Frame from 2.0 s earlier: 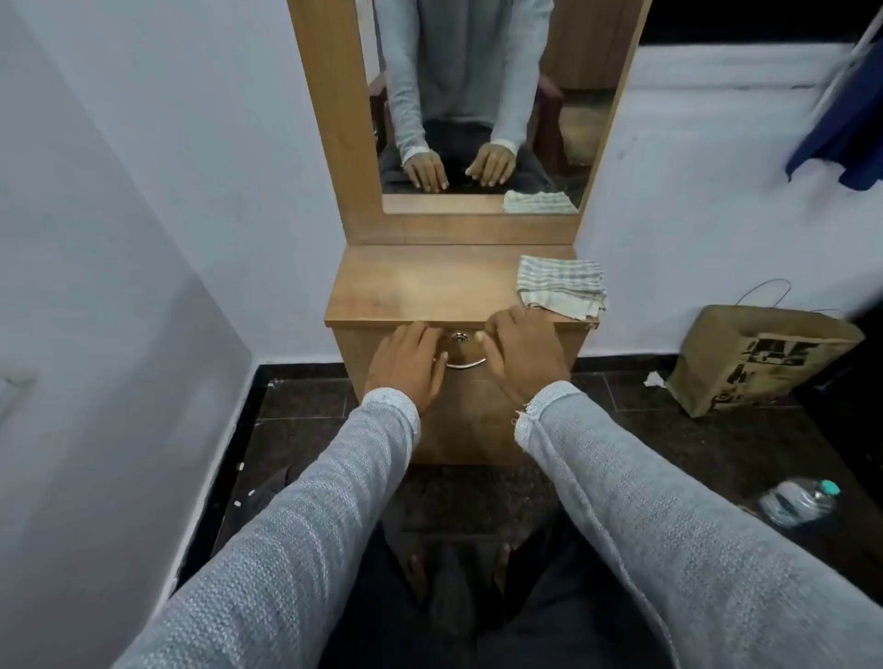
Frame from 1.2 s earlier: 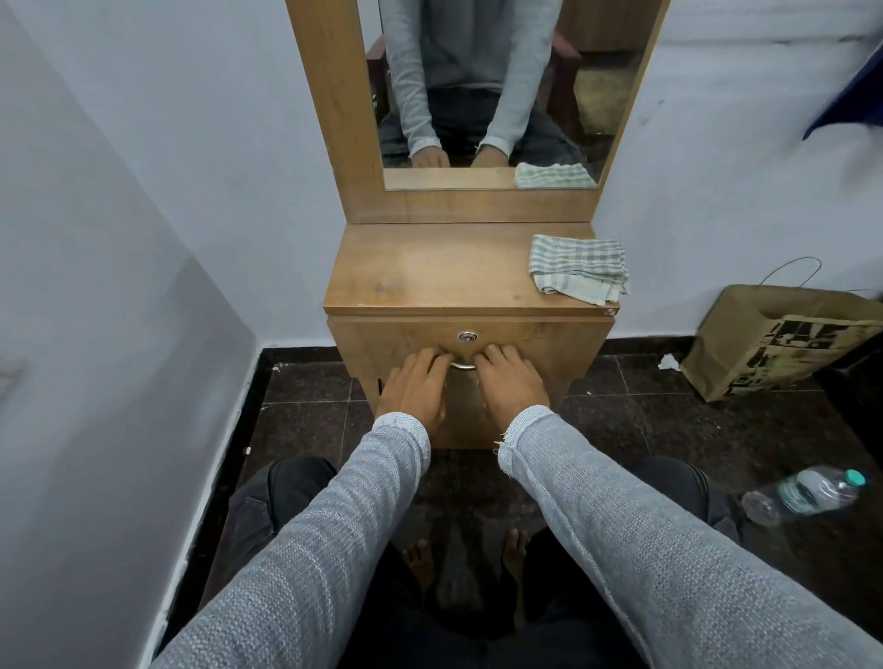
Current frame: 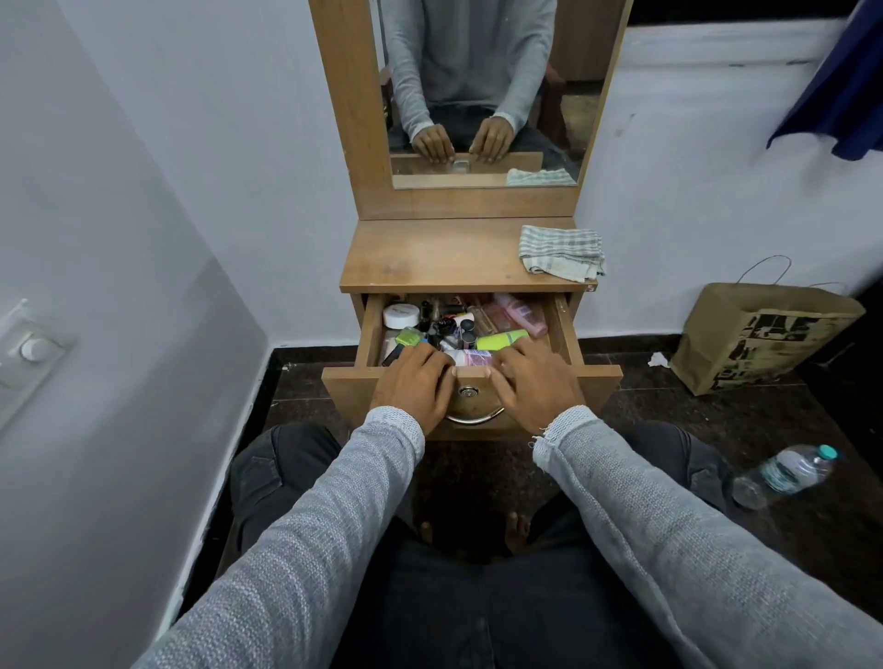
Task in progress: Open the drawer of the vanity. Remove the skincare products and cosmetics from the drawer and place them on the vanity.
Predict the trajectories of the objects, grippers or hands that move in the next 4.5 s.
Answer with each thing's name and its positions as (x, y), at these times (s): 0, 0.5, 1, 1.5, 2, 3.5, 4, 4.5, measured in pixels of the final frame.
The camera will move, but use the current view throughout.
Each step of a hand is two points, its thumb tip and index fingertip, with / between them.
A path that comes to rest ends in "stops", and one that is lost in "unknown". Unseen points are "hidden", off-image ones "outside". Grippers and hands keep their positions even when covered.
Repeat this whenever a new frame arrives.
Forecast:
wooden drawer with metal handle: (470, 367) (471, 384) (473, 391) stops
large pink lotion tube: (480, 359) (480, 359) (480, 359) (480, 359) (480, 359) (503, 372) (465, 280) (433, 233)
left hand: (448, 369)/(443, 368) (447, 396)/(437, 402) (446, 403)/(437, 409) (473, 376)/(466, 358) (473, 401)/(462, 373) (474, 380)/(476, 338) (457, 322)/(441, 300) (439, 274)/(419, 267)
right hand: (492, 367)/(497, 363) (489, 390)/(501, 402) (488, 398)/(499, 413) (515, 370)/(517, 374) (516, 368)/(519, 371) (512, 388)/(509, 360) (501, 266)/(510, 253) (420, 303)/(430, 266)

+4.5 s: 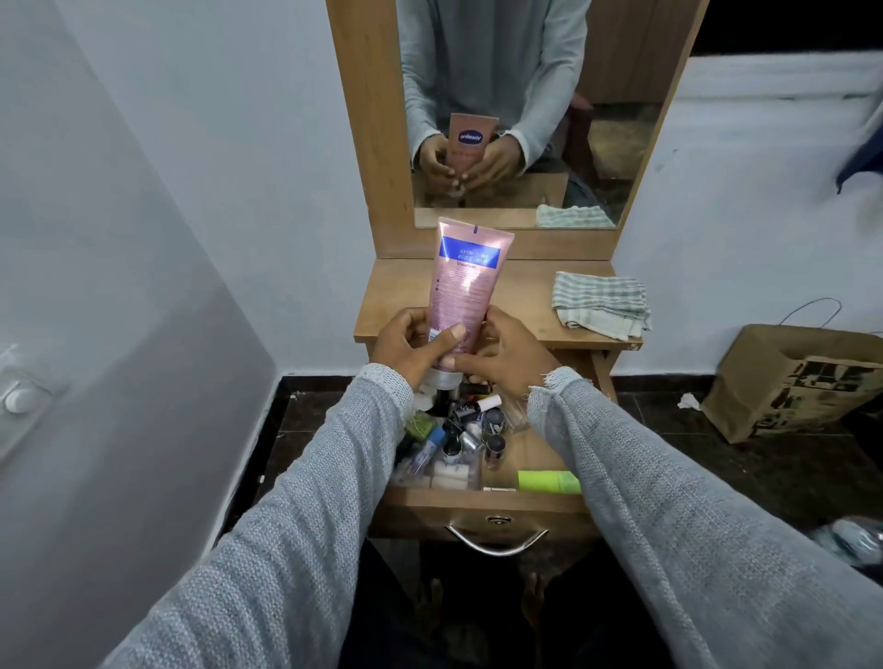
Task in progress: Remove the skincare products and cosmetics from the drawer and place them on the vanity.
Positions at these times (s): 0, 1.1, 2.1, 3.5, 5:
large pink lotion tube: (464, 294) (396, 201) stops
neon green bottle: (549, 481) (549, 481) (549, 481) (510, 384) (450, 244)
left hand: (465, 330)/(442, 319) (404, 244)/(386, 229) (400, 271)/(363, 248) (452, 315)/(448, 271) (418, 276)/(392, 267)
right hand: (442, 364)/(454, 319) (470, 306)/(478, 286) (517, 410)/(514, 405) (499, 380)/(501, 370) (446, 275)/(456, 250)

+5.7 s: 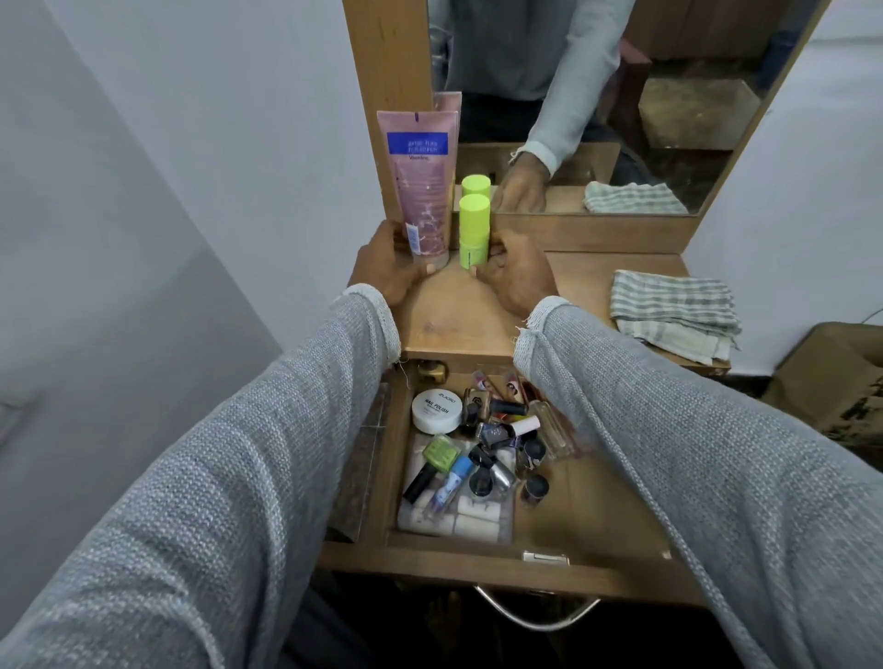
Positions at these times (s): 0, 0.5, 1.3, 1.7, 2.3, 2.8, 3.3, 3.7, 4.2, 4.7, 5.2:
black nail polish with white label: (480, 483) (480, 483) (469, 474) (487, 460) (515, 250) (523, 245) stops
small clear bottle with dark cap: (534, 490) (534, 490) (540, 473) (560, 336) (557, 255) (556, 245) (561, 236) stops
small clear bottle with dark cap: (531, 454) (531, 454) (531, 454) (531, 454) (531, 454) (531, 454) (531, 454) (542, 443) (556, 428) (556, 301) (552, 260)
nail polish with silver cap: (494, 468) (494, 468) (494, 468) (494, 468) (494, 468) (494, 468) (494, 468) (494, 468) (502, 479) (500, 318) (502, 258)
left hand: (445, 263)/(412, 232) (431, 334)/(424, 308) (496, 504)/(499, 469) (496, 461)/(505, 447) (517, 249)/(521, 225) (519, 251)/(519, 220) (510, 279)/(512, 232) (490, 370)/(498, 337) (496, 466)/(520, 450) (511, 328)/(499, 309) (508, 266)/(498, 249)
right hand: (469, 272)/(484, 250) (506, 379)/(514, 375) (539, 485)/(537, 456) (551, 330)/(554, 304) (549, 259)/(561, 218) (545, 265)/(556, 236) (561, 252)/(581, 231) (523, 459)/(523, 421) (545, 444)/(541, 410) (543, 313)/(556, 275) (539, 272)/(555, 233)

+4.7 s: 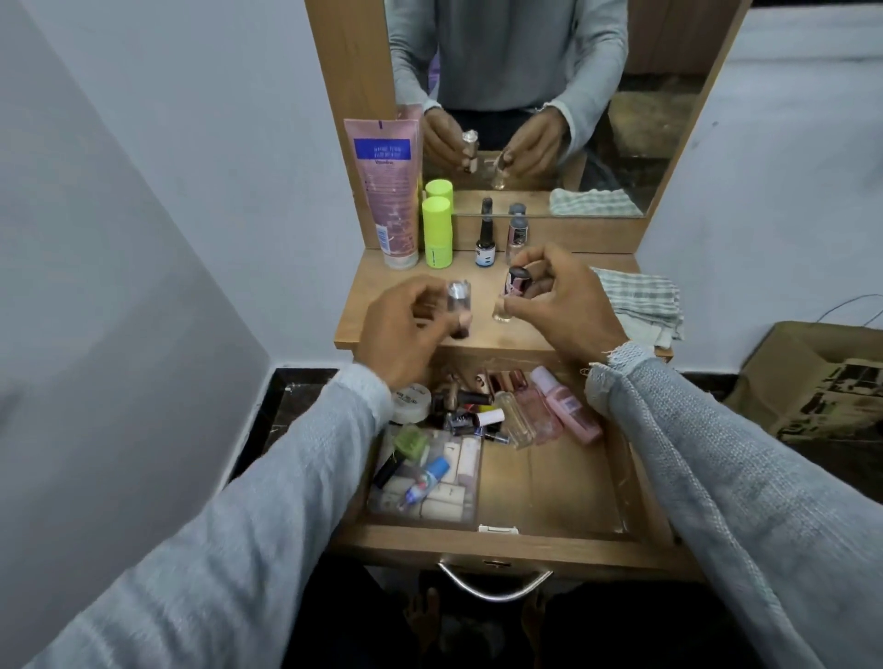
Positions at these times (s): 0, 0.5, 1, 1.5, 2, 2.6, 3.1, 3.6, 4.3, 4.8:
small clear bottle with dark cap: (512, 292) (513, 256) stops
nail polish with silver cap: (458, 308) (466, 255) stops
dark nail polish with pale pink cap: (476, 421) (476, 421) (476, 421) (468, 422) (460, 422) (503, 279) (482, 260) stops
blue lip balm stick: (426, 481) (426, 481) (426, 481) (426, 481) (426, 481) (436, 474) (436, 473) (429, 419) (424, 267) (429, 279)
left hand: (468, 317)/(458, 300) (472, 262)/(462, 247) (466, 275)/(452, 254) (419, 360)/(423, 350) (440, 452)/(442, 439) (447, 486)/(438, 447) (435, 490)/(418, 457) (434, 414)/(421, 410) (430, 273)/(423, 265) (423, 278)/(422, 260)
right hand: (500, 304)/(511, 269) (500, 268)/(515, 231) (499, 274)/(527, 233) (451, 409)/(455, 398) (464, 432)/(447, 410) (493, 299)/(493, 272) (485, 278)/(485, 236) (467, 281)/(485, 230) (488, 311)/(488, 310) (489, 313)/(489, 313)

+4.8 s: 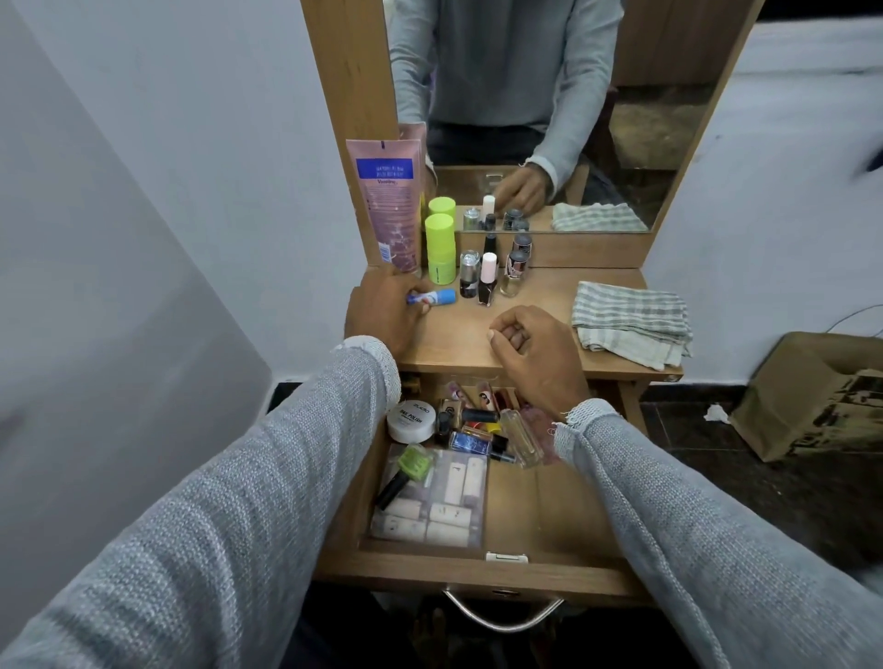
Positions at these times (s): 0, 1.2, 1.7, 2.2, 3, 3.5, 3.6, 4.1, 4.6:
blue lip balm stick: (432, 298) (439, 273) stops
small blue spray bottle: (479, 444) (479, 444) (466, 444) (468, 439) (471, 430) (493, 414) (500, 410) (501, 314) (542, 279)
left hand: (425, 296)/(425, 278) (444, 295)/(432, 274) (428, 315)/(413, 294) (420, 326)/(408, 301) (424, 395)/(429, 382) (475, 415)/(481, 369) (485, 407)/(485, 364) (503, 333)/(489, 327) (507, 326)/(509, 300)
right hand: (493, 333)/(493, 333) (497, 338)/(495, 337) (469, 442)/(472, 427) (474, 430)/(471, 429) (463, 441)/(480, 436) (485, 380)/(497, 406) (487, 377)/(497, 401) (523, 317)/(509, 328) (530, 290)/(537, 282)

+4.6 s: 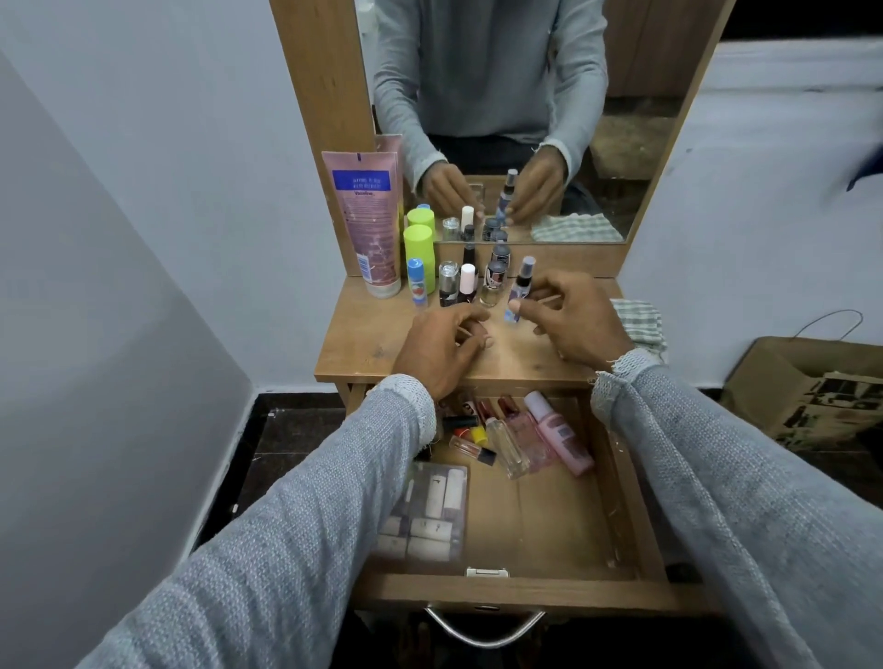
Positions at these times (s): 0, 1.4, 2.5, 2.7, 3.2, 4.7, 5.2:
small blue spray bottle: (520, 290) (524, 266) stops
green nail polish with black cap: hidden (397, 487) (416, 362) (406, 330) (386, 285) (389, 292) (389, 292)
clear plastic box of white items: (421, 515) (421, 515) (421, 515) (421, 515) (421, 515) (406, 514) (429, 413)
left hand: (487, 336)/(489, 311) (408, 451)/(405, 431) (419, 377)/(411, 364) (408, 343)/(403, 334) (385, 291)/(377, 282) (375, 370)/(367, 352) (352, 355)/(363, 371)
right hand: (509, 301)/(516, 292) (535, 277)/(550, 245) (418, 387)/(416, 359) (401, 359)/(408, 330) (429, 331)/(437, 312) (417, 503)/(441, 470) (460, 372)/(475, 370)

